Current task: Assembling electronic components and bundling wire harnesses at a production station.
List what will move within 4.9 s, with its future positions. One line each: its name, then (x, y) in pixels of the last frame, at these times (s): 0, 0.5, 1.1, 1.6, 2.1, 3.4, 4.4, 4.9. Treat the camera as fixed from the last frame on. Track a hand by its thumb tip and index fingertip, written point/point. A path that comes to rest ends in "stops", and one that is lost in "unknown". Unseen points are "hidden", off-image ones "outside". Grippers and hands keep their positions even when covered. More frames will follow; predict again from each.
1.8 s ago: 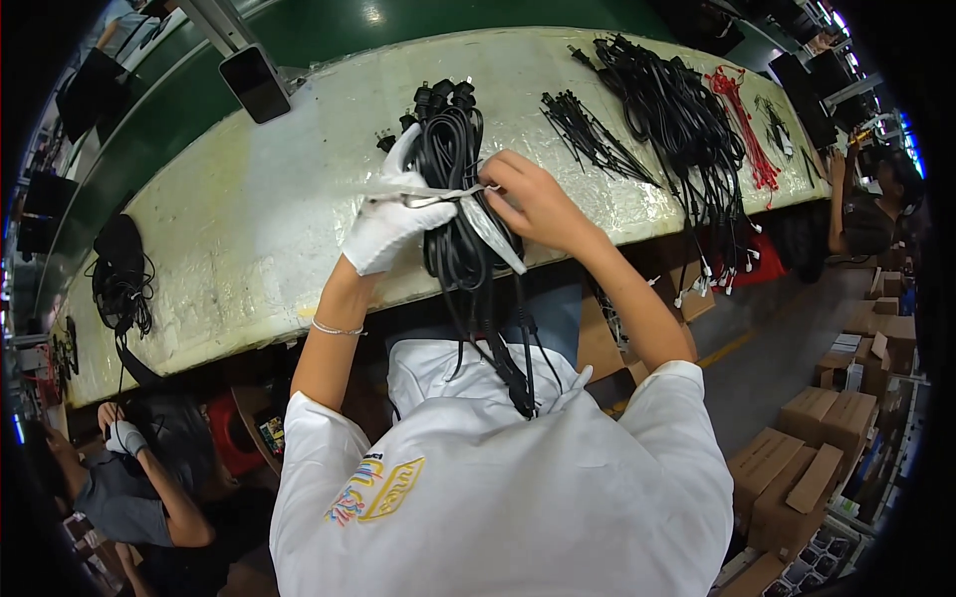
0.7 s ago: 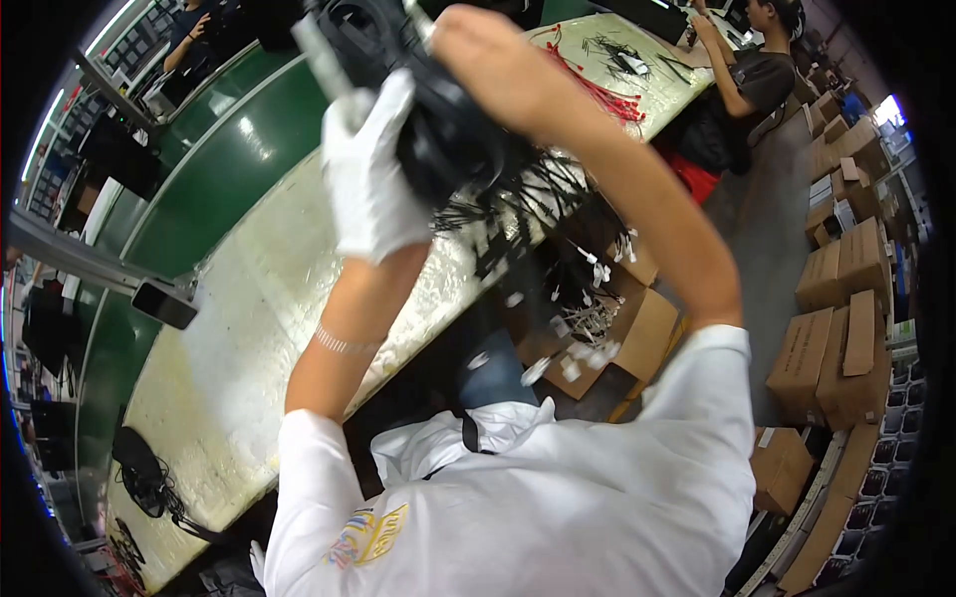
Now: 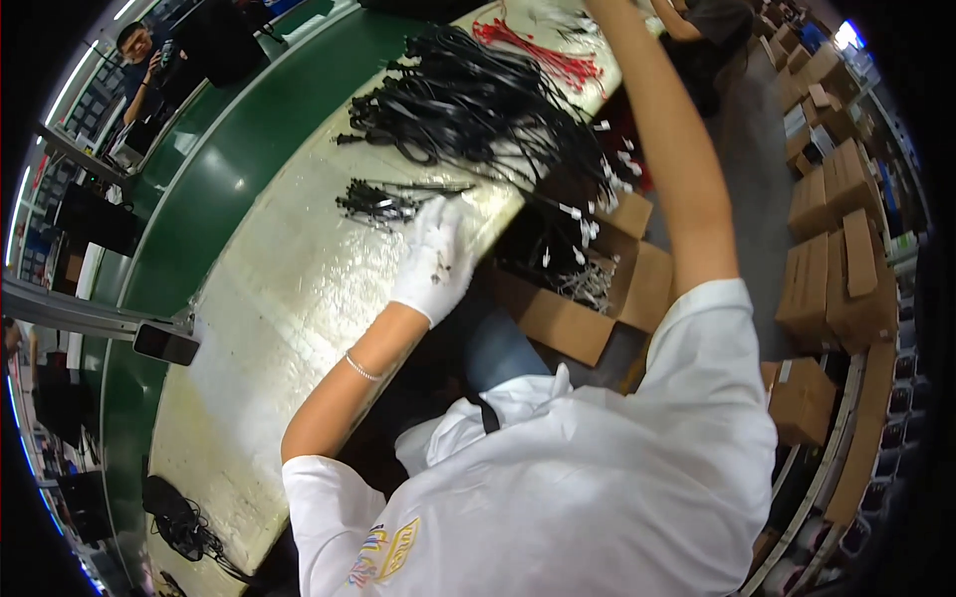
white tie strap: (480, 89) (588, 333) (689, 326) (665, 342) (629, 339) (585, 277) hidden hidden
left hand: (471, 251)/(457, 208) (439, 290)/(454, 246) (437, 290)/(462, 250) (444, 292)/(466, 264) (617, 334)/(623, 288) (593, 283)/(582, 280) (536, 251)/(542, 247) (543, 247)/(550, 246)
right hand: outside (595, 195)/(597, 184) (718, 340)/(720, 328) (687, 360)/(690, 347) (714, 286)/(690, 294) (610, 320)/(616, 329) (595, 328)/(602, 330) (594, 327)/(599, 332)

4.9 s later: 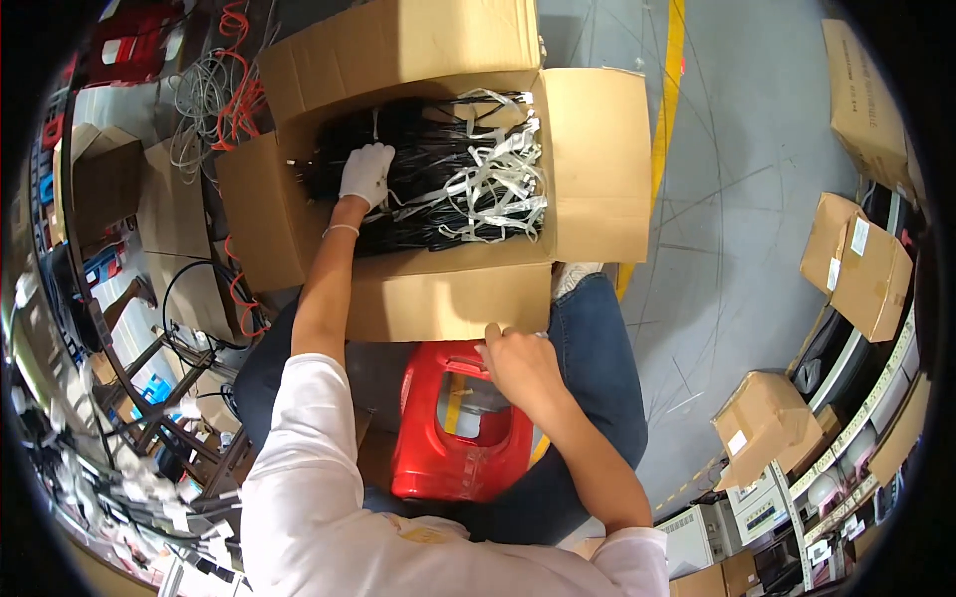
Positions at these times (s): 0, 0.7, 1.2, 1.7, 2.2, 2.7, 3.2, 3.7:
bundle of black power cords: (396, 164) (399, 209) (404, 198) (385, 200) (286, 215) (230, 520) outside (219, 559)
white tie strap: hidden hidden hidden hidden hidden hidden outside (210, 557)
left hand: (377, 175)/(385, 164) (390, 187)/(393, 199) (389, 186)/(402, 186) (353, 187)/(355, 181) (335, 219)/(308, 187) (401, 556)/(345, 526) outside (230, 567)/(218, 558)
right hand: (480, 349)/(497, 343) (472, 348)/(487, 340) (463, 350)/(476, 349) (468, 342)/(481, 340) (472, 310)/(483, 306) (571, 404)/(602, 359) outside (202, 566)/(197, 557)

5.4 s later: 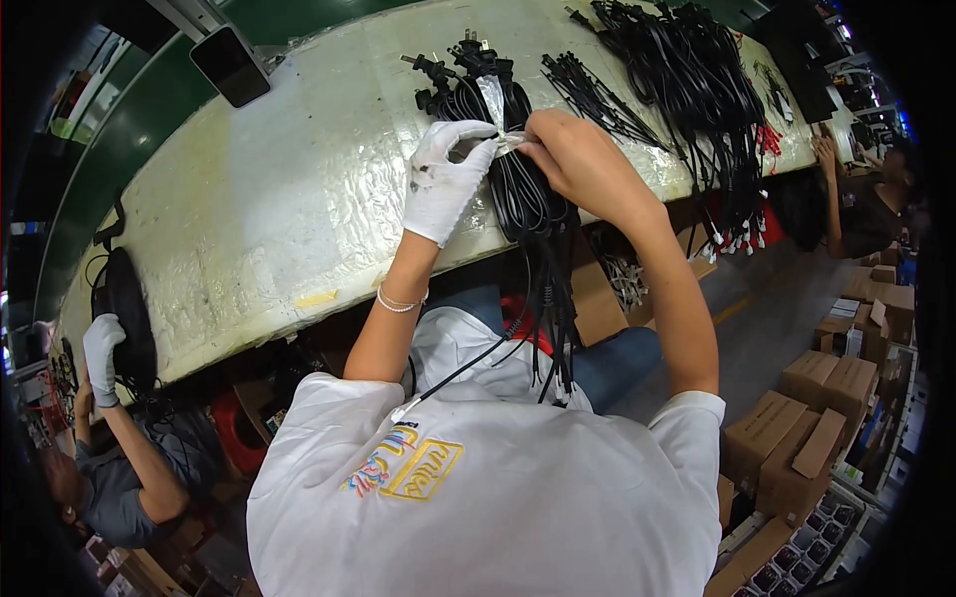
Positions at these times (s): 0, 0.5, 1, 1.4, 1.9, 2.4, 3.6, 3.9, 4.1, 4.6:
white tie strap: (505, 137) (512, 138) (508, 146) (513, 146) (508, 144) (496, 87) (508, 143) (514, 125) (506, 117) (514, 121)
left hand: (490, 146)/(487, 131) (498, 155)/(492, 136) (496, 160)/(496, 139) (501, 162)/(499, 141) (505, 161)/(496, 145) (502, 159)/(489, 147) (492, 136)/(487, 130) (514, 137)/(499, 137) (506, 138)/(495, 138) (505, 146)/(499, 144)
right hand: (527, 144)/(540, 137) (529, 122)/(535, 134) (526, 152)/(537, 141) (530, 136)/(538, 150) (526, 133)/(526, 120) (516, 132)/(513, 126) (525, 136)/(527, 138) (525, 131)/(526, 122) (521, 128)/(518, 120) (523, 134)/(527, 126)

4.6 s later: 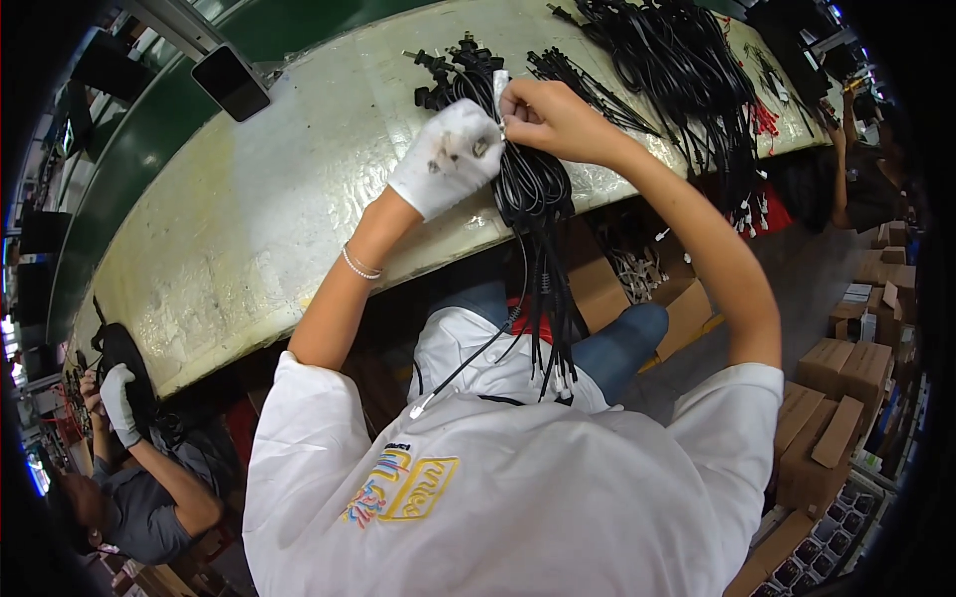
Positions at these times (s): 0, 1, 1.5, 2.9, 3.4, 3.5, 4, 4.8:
left hand: (493, 141)/(487, 140) (498, 125)/(494, 123) (504, 126)/(493, 113) (498, 125)/(494, 124) (495, 127)/(492, 124) (493, 125)/(491, 122) (501, 126)/(497, 125) (498, 136)/(489, 127)

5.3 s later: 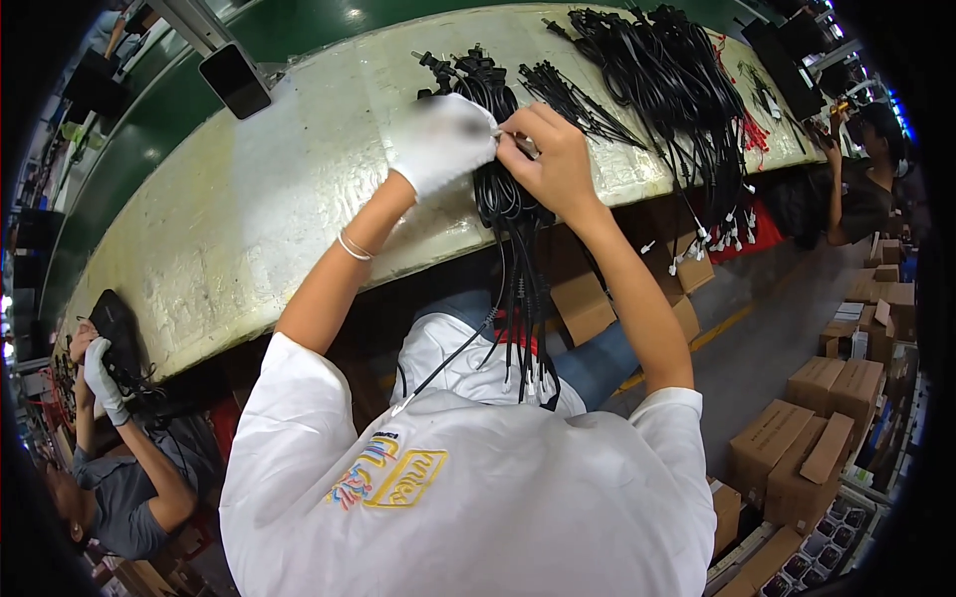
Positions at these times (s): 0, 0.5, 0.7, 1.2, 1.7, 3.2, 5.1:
bundle of black power cords: (500, 167) (504, 163) (499, 163) (490, 169) (479, 159) (685, 68) (770, 177)
white tie strap: (499, 133) (501, 137) (494, 137) (493, 152) (481, 138) (711, 19) (814, 324)
left hand: (490, 138)/(482, 131) (481, 171)/(466, 162) (472, 146)/(467, 128) (470, 165)/(458, 161) (462, 160)/(477, 152) (706, 69)/(659, 15) (819, 362)/(808, 371)
right hand: (506, 134)/(511, 132) (538, 123)/(533, 119) (530, 129)/(523, 126) (523, 149)/(520, 140) (500, 135)/(495, 141) outside unknown

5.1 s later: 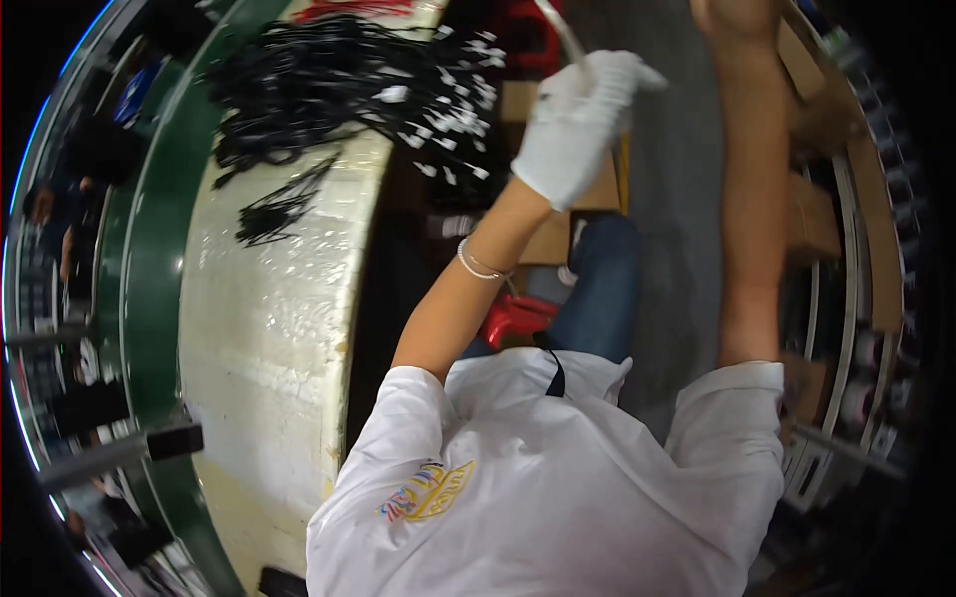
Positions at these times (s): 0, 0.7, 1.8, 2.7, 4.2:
white tie strap: (572, 48) (492, 165) hidden hidden hidden
bundle of black power cords: hidden (473, 182) (473, 182) (515, 201) (539, 118)
left hand: (626, 66)/(645, 78) (516, 148)/(521, 160) (515, 168)/(514, 173) (521, 226)/(513, 215) (517, 134)/(502, 129)

